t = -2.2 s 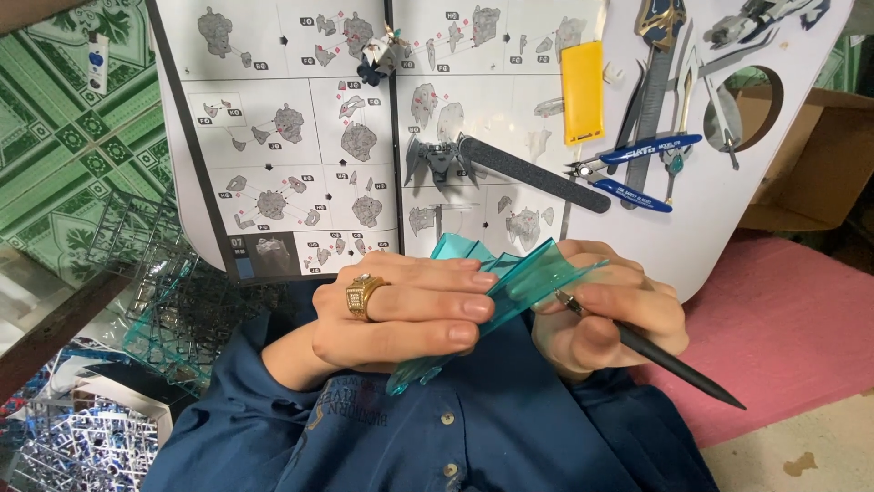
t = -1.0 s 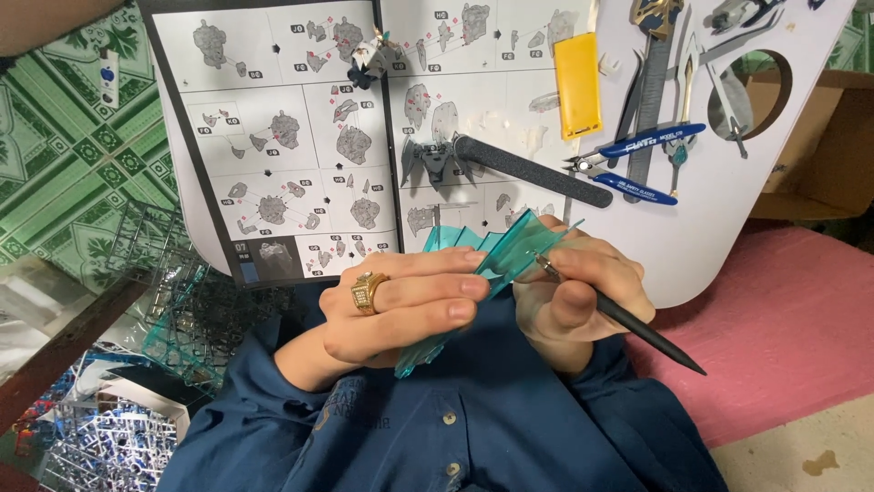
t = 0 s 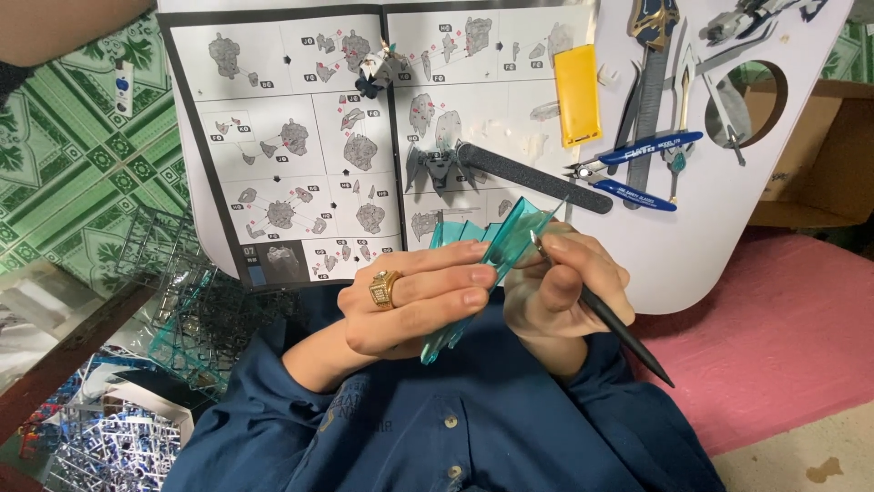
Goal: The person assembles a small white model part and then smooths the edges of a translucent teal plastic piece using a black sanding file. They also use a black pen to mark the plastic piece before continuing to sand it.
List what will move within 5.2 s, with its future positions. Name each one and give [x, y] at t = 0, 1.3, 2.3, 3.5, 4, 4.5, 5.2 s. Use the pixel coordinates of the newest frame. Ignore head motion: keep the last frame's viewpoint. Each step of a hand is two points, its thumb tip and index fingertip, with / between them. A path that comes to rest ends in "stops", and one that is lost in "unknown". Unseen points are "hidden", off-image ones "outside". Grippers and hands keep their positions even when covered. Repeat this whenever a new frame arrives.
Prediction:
translucent teal plastic wing: [486, 262] [481, 270] [459, 274] [474, 278] stops
black pen-style hobby knife: [604, 312] [590, 339] [641, 338] [647, 314] [622, 311] [623, 314] [610, 316]
left hand: [483, 295]/[476, 282] [467, 305]/[463, 299] [434, 286]/[435, 283] [459, 307]/[454, 301] [468, 308]/[464, 299] [457, 292]/[459, 296] [468, 311]/[463, 304]
right hand: [566, 284]/[558, 239] [538, 286]/[559, 260] [587, 293]/[595, 258] [582, 291]/[564, 259] [569, 285]/[564, 253] [576, 288]/[573, 255] [570, 293]/[566, 261]

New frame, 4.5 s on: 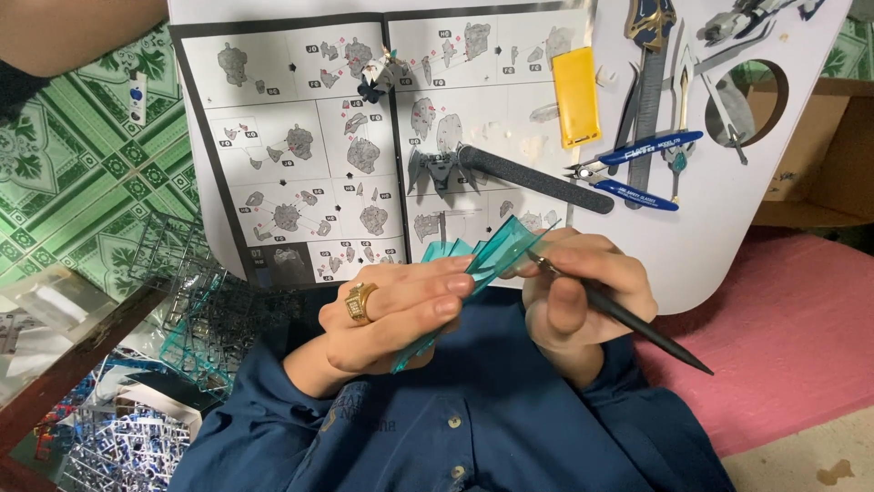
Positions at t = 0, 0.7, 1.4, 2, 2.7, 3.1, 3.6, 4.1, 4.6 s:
translucent teal plastic wing: [471, 273] [477, 276] [479, 271] [403, 272] [374, 262] [383, 249] [400, 242] [393, 239] [409, 241]
black pen-style hobby knife: [621, 314] [609, 316] [599, 325] [586, 166] [591, 143] stops
black sanding file: [537, 179] [537, 179] [537, 179] [537, 179] [571, 159] [555, 227] [550, 222] [566, 226] [555, 226]
left hand: [457, 293]/[456, 295] [468, 311]/[461, 303] [467, 302]/[464, 290] [383, 259]/[395, 239] [359, 254]/[373, 236] [374, 235]/[382, 218] [400, 222]/[409, 202] [390, 224]/[399, 203] [402, 231]/[409, 210]
right hand: [573, 288]/[572, 256] [568, 293]/[565, 262] [549, 304]/[546, 262] [603, 133]/[571, 97] [557, 167]/[559, 127] [557, 250]/[504, 227] [539, 245]/[492, 217] [562, 250]/[507, 231] [550, 251]/[495, 228]

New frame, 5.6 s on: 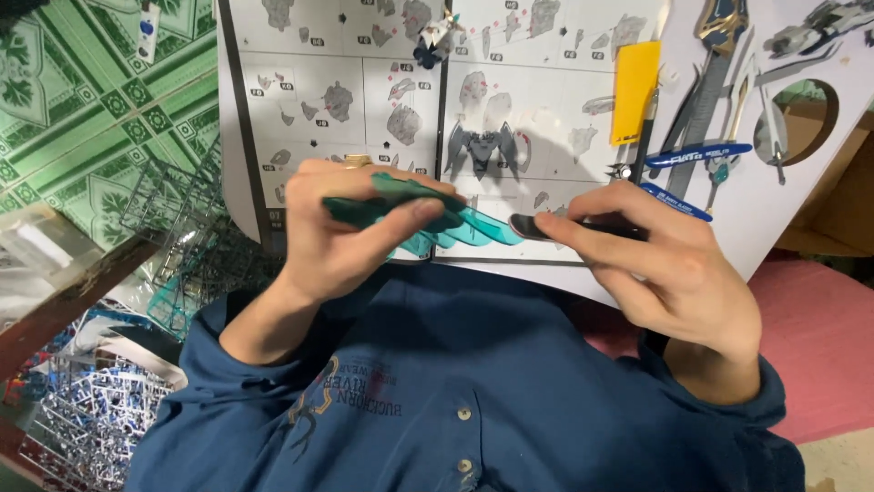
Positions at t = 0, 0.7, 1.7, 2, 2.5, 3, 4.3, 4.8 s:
translucent teal plastic wing: [437, 223] [446, 228] [447, 233] [456, 236] [450, 228] [453, 225] [456, 221] [457, 237]
black sanding file: [608, 228] [606, 230] [626, 239] [624, 238] [620, 230] [624, 225] [640, 232] [665, 243]
left hand: [433, 206]/[447, 188] [442, 205]/[456, 196] [440, 216]/[443, 205] [447, 221]/[462, 206] [449, 215]/[464, 200] [451, 210]/[463, 197] [452, 210]/[467, 195] [443, 228]/[465, 216]
right hand: [597, 250]/[546, 223] [596, 252]/[546, 225] [619, 258]/[573, 230] [613, 256]/[563, 227] [609, 253]/[563, 220] [610, 254]/[564, 221] [621, 257]/[575, 221] [652, 262]/[610, 234]

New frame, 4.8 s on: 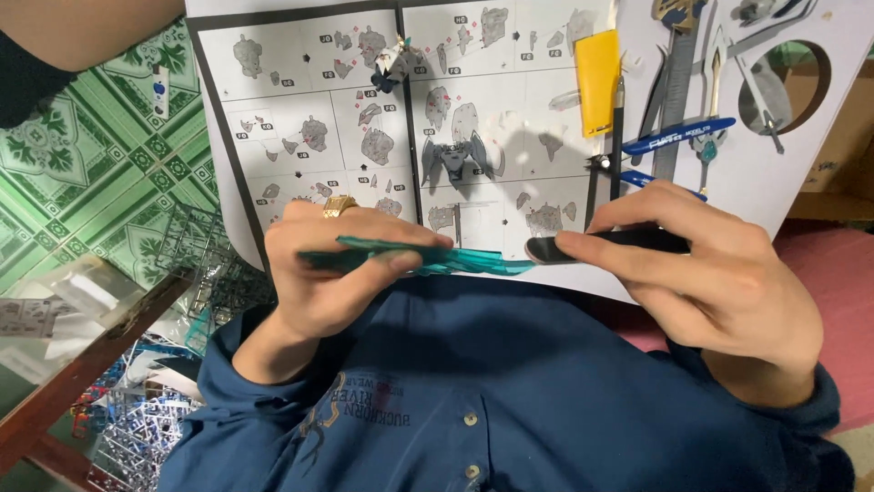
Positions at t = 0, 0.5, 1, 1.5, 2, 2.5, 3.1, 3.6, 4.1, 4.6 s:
translucent teal plastic wing: [421, 257] [423, 267] [423, 265] [413, 252] [408, 248] [407, 250] [402, 248] [405, 250] [402, 261] [404, 262]
black sanding file: [635, 243] [623, 250] [603, 246] [610, 238] [612, 232] [606, 232] [606, 230] [611, 231] [584, 237] [583, 237]
left hand: [408, 250]/[426, 236] [411, 264]/[429, 253] [412, 268]/[429, 254] [413, 251]/[424, 236] [401, 250]/[418, 230] [400, 248]/[418, 228] [408, 248]/[414, 235] [404, 250]/[418, 232] [407, 255]/[414, 238] [411, 262]/[418, 244]
right hand: [629, 263]/[576, 239] [610, 296]/[562, 256] [593, 290]/[544, 253] [585, 270]/[540, 234] [573, 259]/[535, 226] [570, 260]/[526, 229] [573, 255]/[529, 226] [573, 260]/[529, 228] [556, 264]/[511, 236] [558, 272]/[515, 237]

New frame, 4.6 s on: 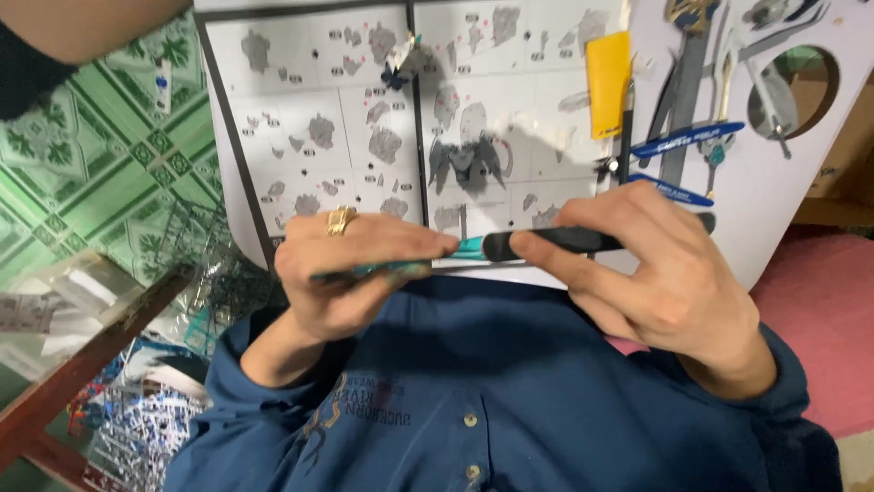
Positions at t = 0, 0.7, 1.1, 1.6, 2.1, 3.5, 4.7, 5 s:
translucent teal plastic wing: [417, 260] [418, 258] [425, 264] [464, 271] [450, 273] [440, 266] [435, 251] [441, 249]
black sanding file: [598, 239] [619, 239] [603, 235] [586, 320] [561, 356] [579, 237] [559, 250] [570, 223]
left hand: [424, 260]/[432, 242] [417, 258]/[425, 241] [421, 265]/[429, 246] [463, 333]/[467, 325] [462, 337]/[470, 336] [455, 317]/[451, 305] [451, 279]/[442, 275] [454, 284]/[449, 277]
right hand: [570, 273]/[529, 238] [580, 271]/[535, 241] [581, 275]/[540, 238] [552, 270]/[576, 229] [508, 318]/[510, 286] [560, 226]/[560, 199] [517, 224]/[519, 218] [537, 214]/[531, 177]

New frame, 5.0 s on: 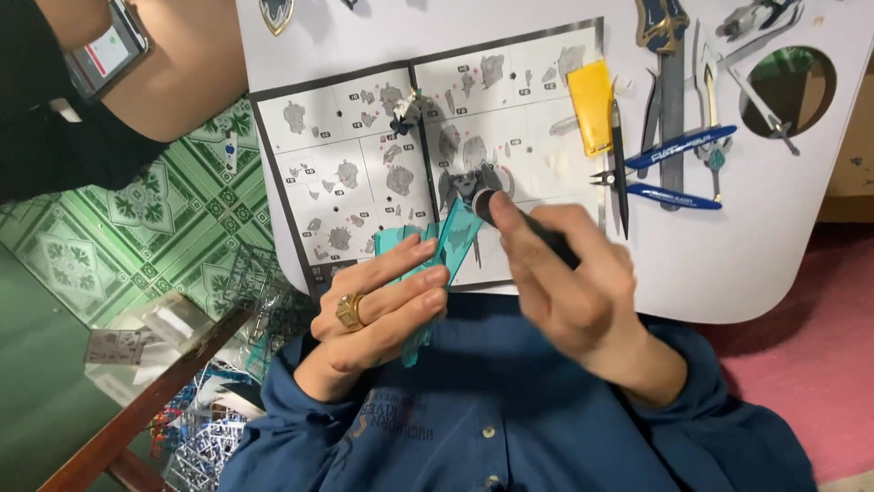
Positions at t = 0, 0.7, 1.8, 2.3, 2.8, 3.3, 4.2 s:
translucent teal plastic wing: [430, 267] [423, 261] [431, 265] [457, 249] [492, 266] [505, 256] [557, 168]
black sanding file: [544, 238] [532, 246] [551, 321] [533, 311] [662, 274] [659, 255] [607, 238]
left hand: [445, 298]/[436, 289] [444, 296]/[435, 284] [445, 319]/[438, 310] [453, 261]/[450, 232] [457, 264]/[478, 238] [480, 272]/[503, 216] [492, 253]/[517, 188]
right hand: [517, 233]/[503, 200] [503, 249]/[493, 228] [509, 305]/[495, 246] [514, 298]/[501, 213] [596, 271]/[587, 236] [634, 233]/[611, 230] [631, 180]/[619, 196]

